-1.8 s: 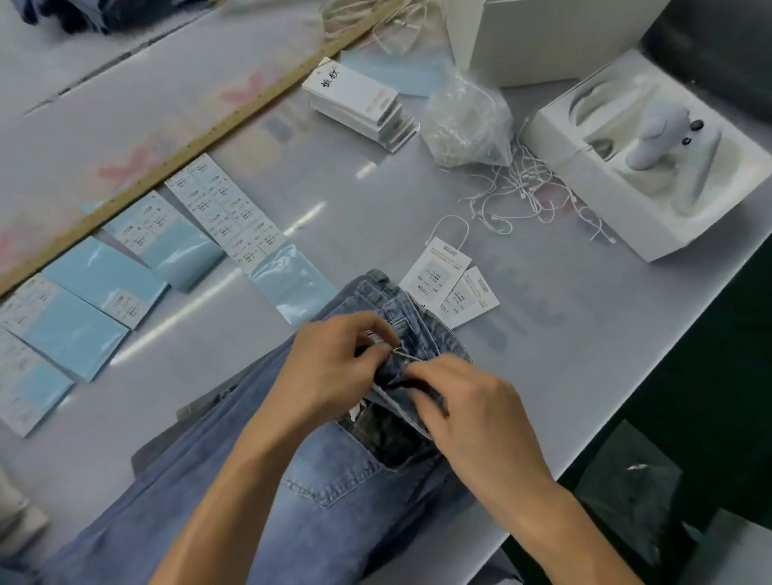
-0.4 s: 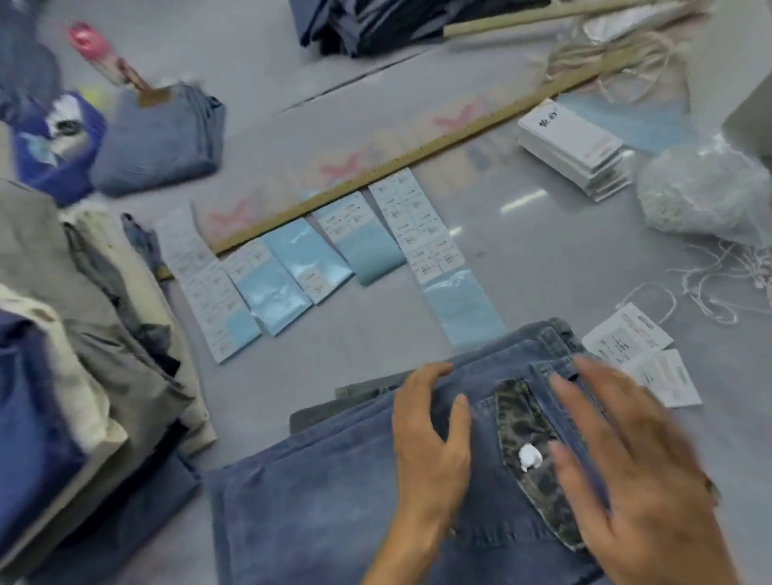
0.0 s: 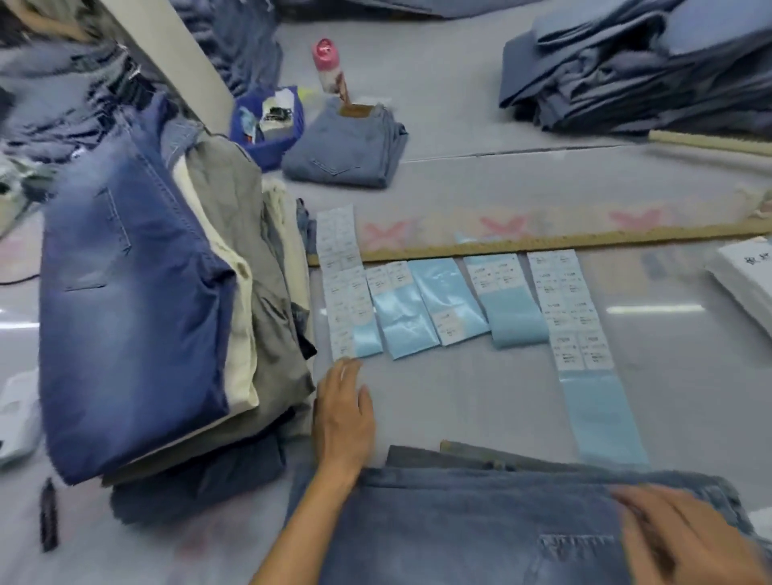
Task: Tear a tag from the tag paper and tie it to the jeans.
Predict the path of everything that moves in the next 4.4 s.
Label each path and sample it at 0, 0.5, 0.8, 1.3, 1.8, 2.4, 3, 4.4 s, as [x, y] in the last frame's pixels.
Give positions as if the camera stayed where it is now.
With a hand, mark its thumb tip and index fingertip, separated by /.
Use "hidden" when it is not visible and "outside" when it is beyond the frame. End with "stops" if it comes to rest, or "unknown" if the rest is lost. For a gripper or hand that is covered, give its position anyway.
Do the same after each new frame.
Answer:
small white size sticker: [341, 345] [341, 345] [341, 345] [348, 334] [348, 332] [416, 330] [629, 398] outside
white brand hang tag: [750, 265] [750, 265] [750, 265] [750, 265] [750, 265] [750, 265] [750, 265] outside
left hand: [358, 390]/[354, 363] [341, 368]/[332, 351] [343, 369]/[330, 351] [348, 344]/[321, 327] [334, 361]/[339, 349] [380, 329]/[407, 351] [616, 392]/[619, 409] outside
right hand: [618, 473]/[584, 479] [360, 355]/[351, 350] [350, 350]/[347, 348] [352, 328]/[350, 330] [352, 320]/[352, 322] [438, 341]/[438, 331] [666, 418]/[659, 403] outside

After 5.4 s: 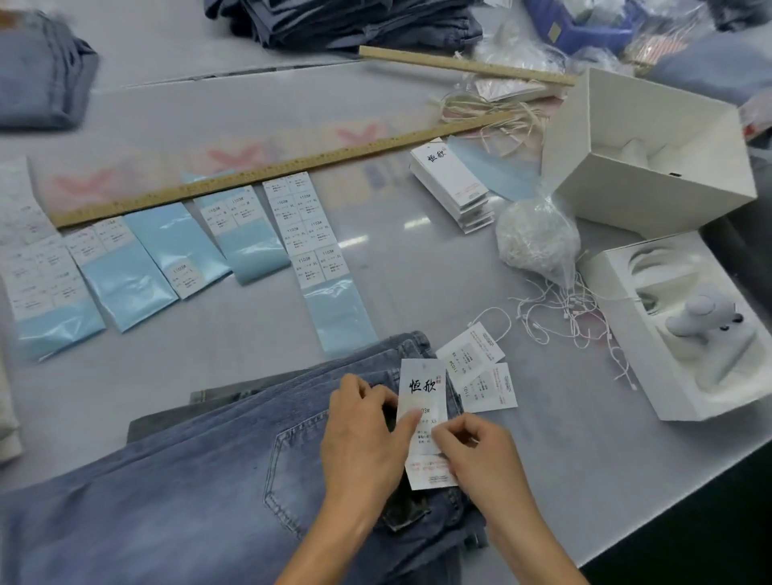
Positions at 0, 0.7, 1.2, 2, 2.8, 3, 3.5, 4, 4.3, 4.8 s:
small white size sticker: [425, 432] [408, 404] [391, 407] [396, 410] [412, 422] hidden hidden hidden hidden hidden
white brand hang tag: [426, 422] [403, 407] [377, 421] [387, 418] [412, 422] [393, 399] [448, 408] [513, 418] [563, 471] [504, 445]
white tag string: [495, 316] [495, 316] [490, 312] [490, 329] [395, 360] [378, 380] [434, 337] [513, 349] [462, 402] [413, 374]
left hand: [420, 405]/[400, 411] [401, 392]/[389, 383] [381, 347]/[392, 368] [381, 351]/[388, 356] [369, 355]/[398, 354] [379, 384]/[386, 380] [421, 357]/[427, 348] [454, 338]/[453, 329] [423, 365]/[419, 371] [400, 370]/[415, 371]
right hand: [433, 430]/[430, 439] [406, 426]/[404, 413] [509, 331]/[494, 325] [496, 339]/[498, 329] [399, 359]/[401, 365] [389, 382]/[389, 386] [442, 365]/[440, 317] [532, 357]/[521, 349] [458, 400]/[453, 398] [414, 376]/[408, 371]

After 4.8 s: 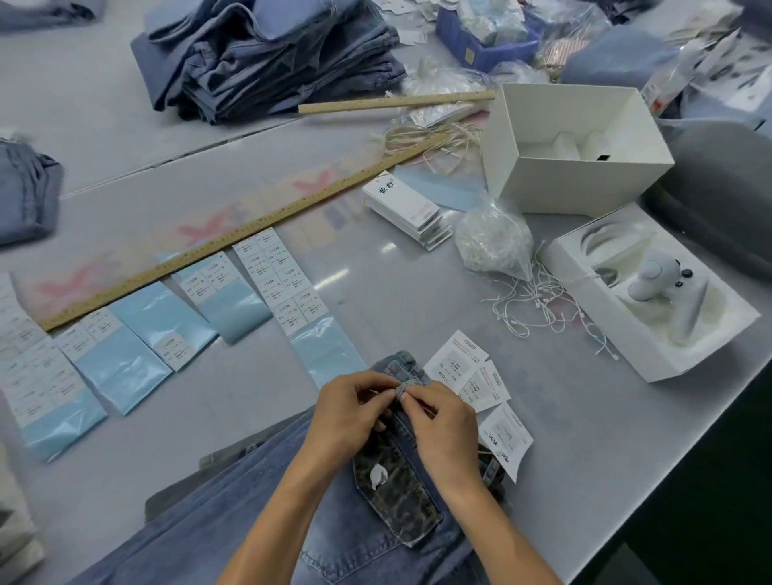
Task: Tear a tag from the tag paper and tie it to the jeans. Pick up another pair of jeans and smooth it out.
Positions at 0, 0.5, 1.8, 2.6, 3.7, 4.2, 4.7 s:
dark blue faded jeans: hidden hidden hidden hidden outside hidden [272, 565]
white brand hang tag: [505, 440] [475, 417] [435, 418] [440, 422] hidden hidden hidden
white tag string: [403, 392] [406, 387] [414, 390] [390, 382] hidden hidden hidden
left hand: [389, 391]/[402, 389] [362, 359]/[368, 366] [405, 387]/[404, 374] [393, 380]/[392, 388] outside unknown
right hand: [403, 394]/[397, 390] [470, 389]/[463, 365] [422, 393]/[418, 383] [401, 389]/[385, 380] outside outside [488, 419]/[497, 421]

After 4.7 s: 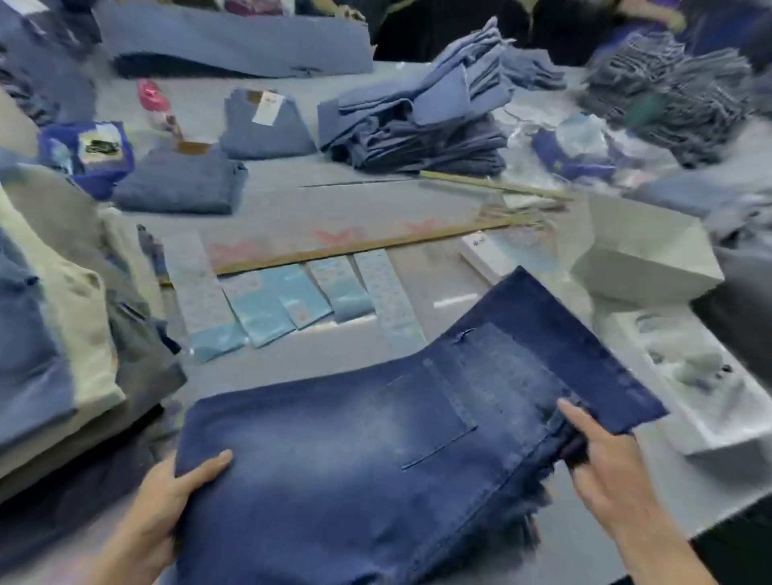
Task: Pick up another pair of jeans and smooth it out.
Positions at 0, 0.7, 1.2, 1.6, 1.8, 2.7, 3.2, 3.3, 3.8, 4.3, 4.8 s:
dark blue faded jeans: [386, 452] [343, 469] [344, 468] [394, 458] [386, 467] [357, 472] [382, 472] [381, 475] [382, 477] [380, 470] [377, 470]
left hand: [236, 472]/[232, 452] [206, 475]/[179, 489] [188, 498]/[178, 487] [214, 483]/[188, 487] [222, 481]/[194, 491] [353, 439]/[348, 409] [500, 459]/[495, 424] [481, 457]/[477, 423] [445, 418]/[444, 424] [457, 402]/[453, 418] [442, 405]/[444, 419]
right hand: [558, 400]/[566, 399] [478, 413]/[496, 397] [448, 410]/[469, 399] [507, 387]/[512, 376] [500, 422]/[511, 416] [514, 440]/[537, 425] [508, 503]/[508, 494] [513, 505]/[502, 501] [511, 506]/[504, 511] [473, 446]/[477, 423] [473, 467]/[467, 474]

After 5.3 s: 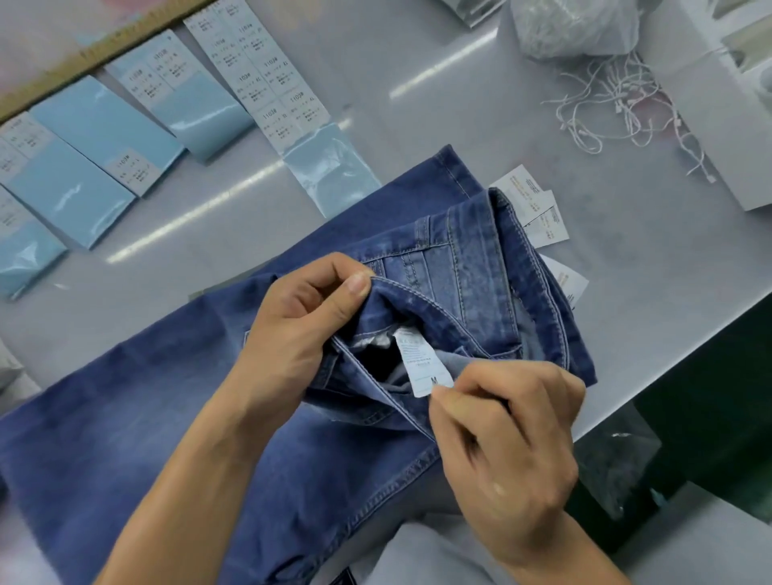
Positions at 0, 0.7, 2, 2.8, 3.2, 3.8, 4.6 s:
dark blue faded jeans: [296, 404] [400, 239] stops
small white size sticker: [146, 84] [146, 84] [158, 87] [12, 14] outside outside [558, 86]
left hand: [376, 274]/[380, 301] [410, 384]/[428, 357] [168, 92]/[150, 75] outside outside outside/[373, 3] outside
right hand: [446, 372]/[443, 398] [379, 256]/[384, 245] [191, 109]/[180, 96] [187, 120]/[174, 112] outside outside [568, 98]/[571, 93]

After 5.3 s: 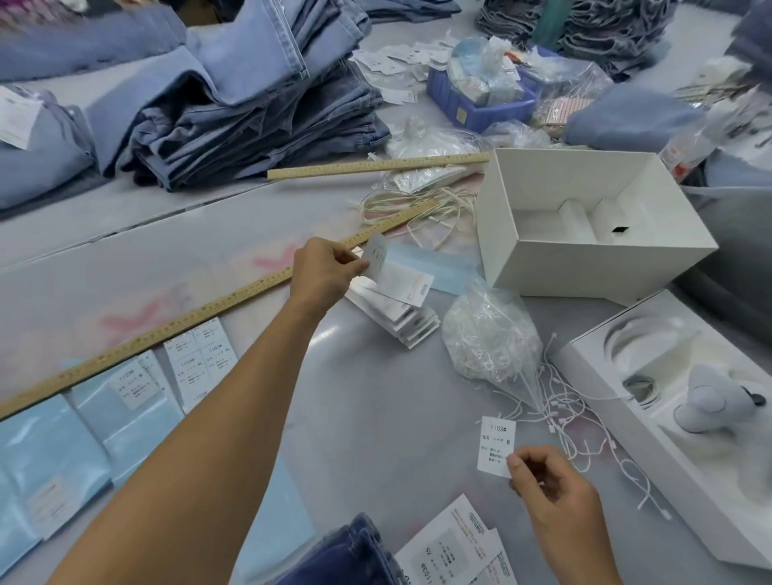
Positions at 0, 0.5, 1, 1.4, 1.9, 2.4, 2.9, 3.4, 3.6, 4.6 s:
small white size sticker: [496, 446] [519, 437] outside outside outside outside outside outside outside outside
white brand hang tag: [374, 256] [313, 310] outside outside outside outside outside outside outside outside
white brand hang tag: [398, 282] [377, 394] stops
white tag string: hidden hidden hidden hidden hidden [530, 489] [502, 425] [400, 576] outside outside
left hand: [363, 261]/[361, 266] [318, 371]/[329, 382] outside outside outside outside outside [369, 579]/[318, 525] [324, 579]/[334, 533] outside
right hand: [506, 463]/[509, 465] [538, 458]/[540, 454] outside outside outside [538, 521]/[532, 524] [512, 437]/[506, 435] [397, 557]/[404, 570] outside outside

